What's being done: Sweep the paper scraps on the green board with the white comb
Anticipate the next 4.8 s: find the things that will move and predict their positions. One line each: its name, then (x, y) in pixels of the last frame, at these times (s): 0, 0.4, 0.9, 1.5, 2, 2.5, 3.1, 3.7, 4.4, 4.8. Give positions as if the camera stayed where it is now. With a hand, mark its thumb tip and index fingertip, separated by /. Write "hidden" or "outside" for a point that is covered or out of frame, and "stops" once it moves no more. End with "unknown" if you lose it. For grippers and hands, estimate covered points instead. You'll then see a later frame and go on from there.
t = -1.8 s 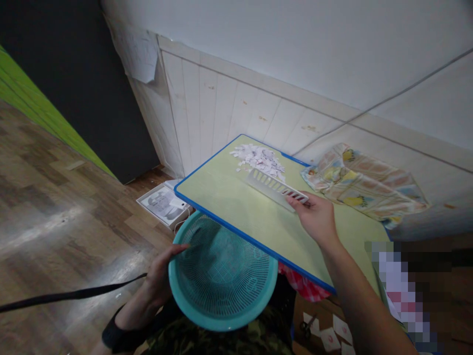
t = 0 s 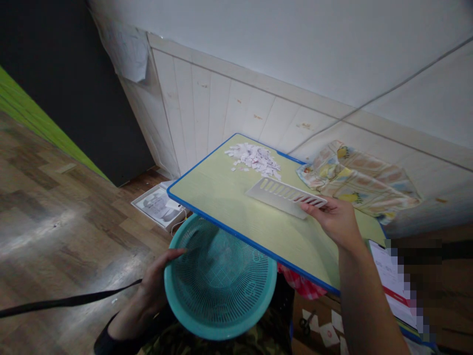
white slotted comb: (286, 198) (285, 202) (277, 217) (277, 216) (277, 225) (279, 225) (265, 186) (264, 217) (263, 232) (262, 236)
right hand: (299, 205)/(298, 204) (299, 209)/(297, 208) (295, 222)/(292, 219) (296, 222)/(293, 218) (296, 227)/(293, 224) (298, 225)/(294, 221) (277, 195)/(274, 190) (280, 226)/(273, 223) (281, 240)/(274, 239) (281, 243)/(273, 240)

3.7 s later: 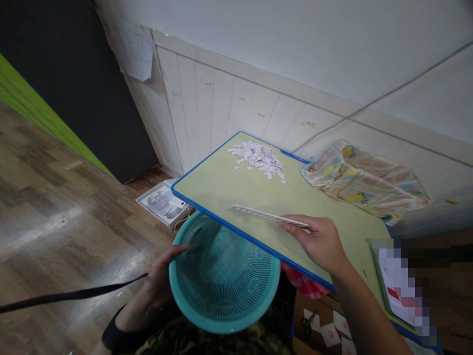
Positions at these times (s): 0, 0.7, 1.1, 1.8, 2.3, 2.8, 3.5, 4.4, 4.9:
white slotted comb: (268, 216) (267, 230) (266, 234) (266, 170) (265, 169) (269, 175) (274, 173) (262, 164) (265, 160)
right hand: (284, 225)/(277, 222) (284, 239)/(277, 237) (284, 242)/(276, 239) (279, 178)/(277, 181) (279, 174)/(280, 180) (282, 177)/(283, 180) (288, 175)/(289, 178) (274, 167)/(277, 173) (281, 163)/(283, 168)

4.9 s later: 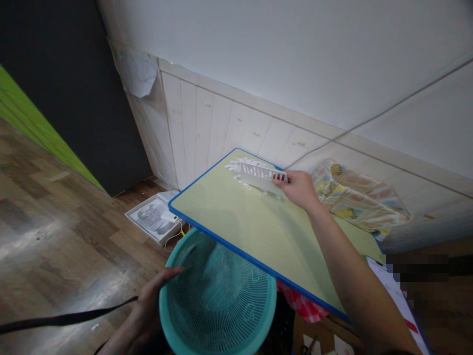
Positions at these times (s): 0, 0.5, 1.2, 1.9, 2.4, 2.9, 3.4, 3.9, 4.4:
white slotted comb: (261, 177) (259, 176) (255, 184) (260, 202) (270, 230) (291, 257) (292, 268) (272, 249) (274, 255)
left hand: (186, 270)/(190, 271) (188, 270)/(192, 271) (184, 270)/(187, 271) (184, 268)/(186, 268) (188, 269)/(191, 271) (189, 269)/(196, 260) (190, 270)/(191, 270) stops
right hand: (276, 181)/(278, 185) (275, 181)/(274, 184) (266, 191)/(263, 189) (273, 210)/(270, 205) (288, 240)/(281, 238) (310, 269)/(299, 266) (312, 279)/(300, 277) (289, 257)/(276, 253) (290, 262)/(279, 260)

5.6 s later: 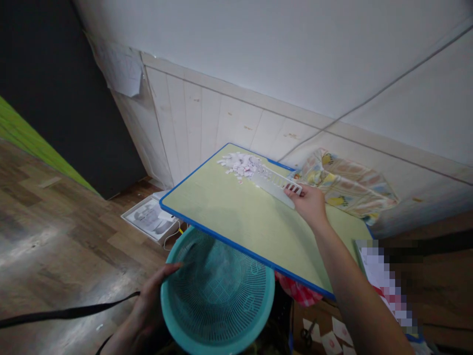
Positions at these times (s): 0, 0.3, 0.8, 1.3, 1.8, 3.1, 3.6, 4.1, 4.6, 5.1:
white slotted comb: (276, 184) (272, 172) (271, 174) (275, 179) (271, 176) (262, 155) (244, 152) (254, 154) (265, 156) (242, 162)
teal plastic basket: (217, 288) (216, 287) (218, 288) (218, 289) (217, 288) (215, 282) stops
left hand: (187, 266)/(187, 267) (188, 267)/(190, 259) (191, 268)/(193, 254) (191, 269)/(190, 262) (191, 268)/(191, 252) (189, 268)/(191, 257) (186, 269)/(187, 256) (187, 273)/(186, 258) stops
right hand: (286, 190)/(285, 190) (284, 177)/(283, 178) (283, 180)/(282, 182) (285, 183)/(286, 183) (281, 181)/(281, 181) (270, 157)/(271, 156) (253, 151)/(256, 151) unknown

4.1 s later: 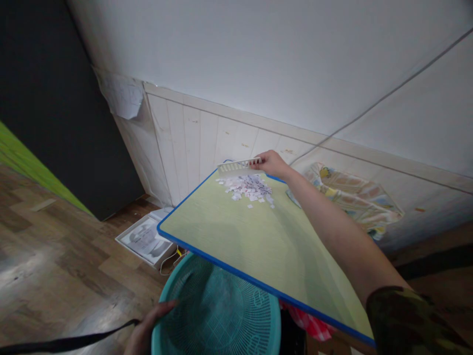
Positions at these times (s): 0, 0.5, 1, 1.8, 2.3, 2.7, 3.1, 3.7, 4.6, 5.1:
white slotted comb: (253, 172) (264, 174) (241, 181) (264, 183) (279, 182) (273, 188) (269, 192) (278, 194) (262, 198) (267, 195)
left hand: (187, 313)/(185, 291) (187, 311)/(189, 289) (190, 313)/(189, 291) (192, 310)/(190, 289) (193, 313)/(193, 290) (193, 314)/(193, 292) (193, 313)/(192, 292) (190, 307)/(194, 292) (190, 305)/(194, 290) (189, 302)/(194, 290)

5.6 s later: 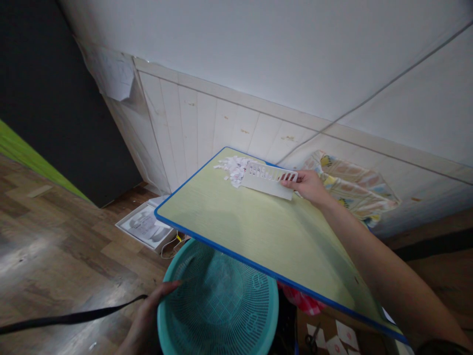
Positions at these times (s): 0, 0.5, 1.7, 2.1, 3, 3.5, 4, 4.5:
white slotted comb: (269, 180) (270, 186) (253, 184) (254, 186) (257, 193) (277, 219) (280, 236) (287, 254)
left hand: (189, 283)/(193, 273) (187, 283)/(192, 270) (185, 282)/(190, 272) (184, 283)/(191, 271) (183, 281)/(189, 273) (185, 282)/(188, 284) stops
right hand: (280, 184)/(280, 182) (282, 189)/(282, 188) (265, 189)/(265, 189) (266, 189)/(267, 191) (271, 198)/(270, 196) (290, 225)/(287, 221) (298, 247)/(293, 244) (304, 263)/(296, 260)

